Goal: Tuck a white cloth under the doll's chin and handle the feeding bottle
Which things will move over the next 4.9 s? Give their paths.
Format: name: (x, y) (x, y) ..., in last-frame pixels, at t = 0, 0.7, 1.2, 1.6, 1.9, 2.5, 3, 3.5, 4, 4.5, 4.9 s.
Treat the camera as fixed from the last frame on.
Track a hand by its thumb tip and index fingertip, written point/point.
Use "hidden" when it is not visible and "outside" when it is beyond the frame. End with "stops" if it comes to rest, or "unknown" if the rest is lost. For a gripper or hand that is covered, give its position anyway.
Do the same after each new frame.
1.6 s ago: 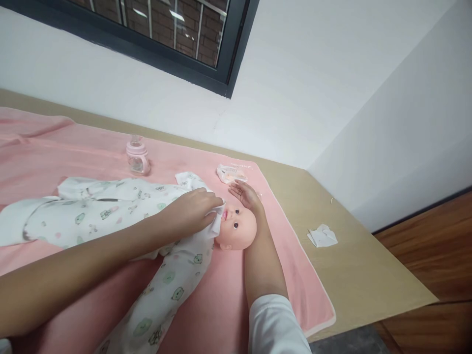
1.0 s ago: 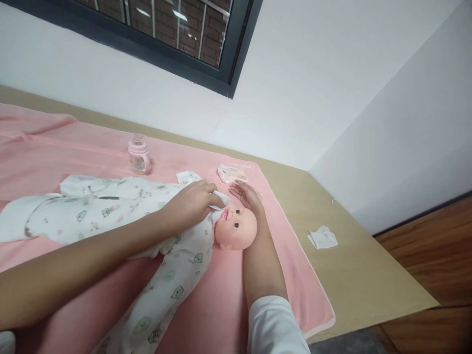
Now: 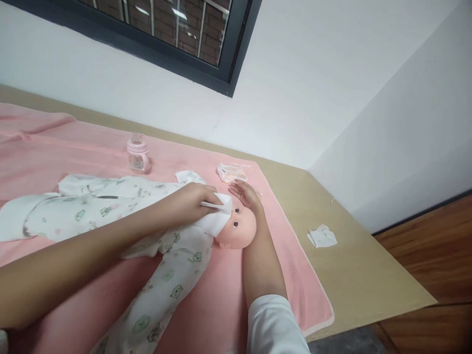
white folded cloth: (220, 212) (218, 211) (216, 208) (216, 208) (215, 202) (216, 214) (215, 221) (214, 221) (215, 213) (217, 203) (218, 203)
left hand: (216, 208)/(221, 216) (209, 208)/(215, 217) (204, 205)/(221, 211) (205, 203)/(221, 208) (213, 197)/(220, 204) (217, 210)/(201, 213) (219, 214)/(202, 215) (215, 212)/(202, 217) (216, 207)/(205, 215) (212, 203)/(219, 211) (198, 203)/(225, 207)

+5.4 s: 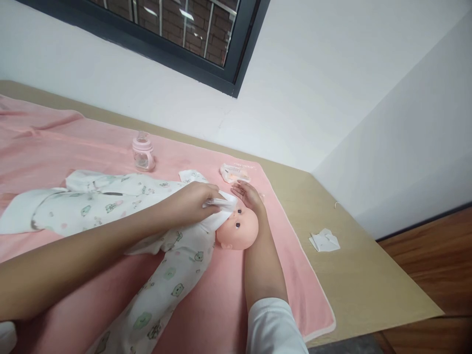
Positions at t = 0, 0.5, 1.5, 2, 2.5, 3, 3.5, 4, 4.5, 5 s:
white folded cloth: (221, 210) (221, 216) (220, 207) (220, 213) (220, 214) (216, 214) (219, 210) (220, 207) (217, 222) (218, 218)
left hand: (220, 205)/(219, 212) (214, 213)/(224, 221) (203, 205)/(224, 211) (205, 211)/(217, 220) (212, 215)/(216, 222) (216, 207)/(202, 210) (216, 207)/(220, 211) (206, 205)/(227, 209) (211, 214)/(228, 221) unknown

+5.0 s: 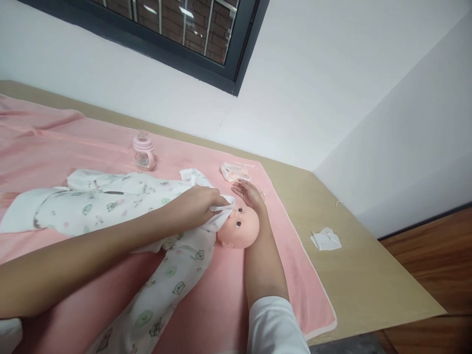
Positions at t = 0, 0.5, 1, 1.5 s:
white folded cloth: (218, 216) (219, 212) (211, 192) (199, 180)
right hand: (240, 181)/(239, 179) (240, 182)/(239, 179) (238, 182)/(239, 178) (227, 172)/(227, 145)

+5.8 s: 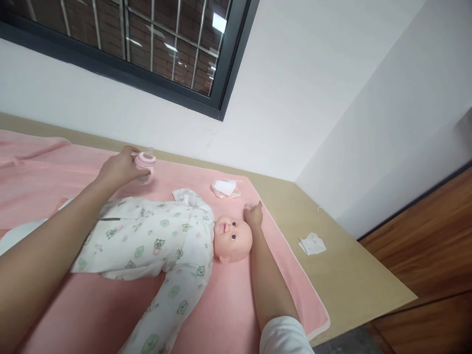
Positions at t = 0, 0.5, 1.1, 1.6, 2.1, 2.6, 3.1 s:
pink feeding bottle: (144, 166) (178, 163) (197, 189) (200, 198) (257, 183) (261, 197) (257, 203)
clear bottle cap: (250, 207) (248, 178) (224, 175) (217, 181) (285, 168) (270, 188) (265, 195)
left hand: (151, 165)/(139, 153) (179, 171)/(182, 148) (197, 199)/(211, 169) (202, 209)/(213, 170) (199, 226)/(213, 188) outside/(245, 347) outside/(229, 338)
right hand: (247, 209)/(260, 200) (244, 178)/(253, 170) (212, 196)/(225, 158) (190, 228)/(220, 160) (247, 193)/(286, 152) (258, 197)/(274, 181) (255, 204)/(268, 189)

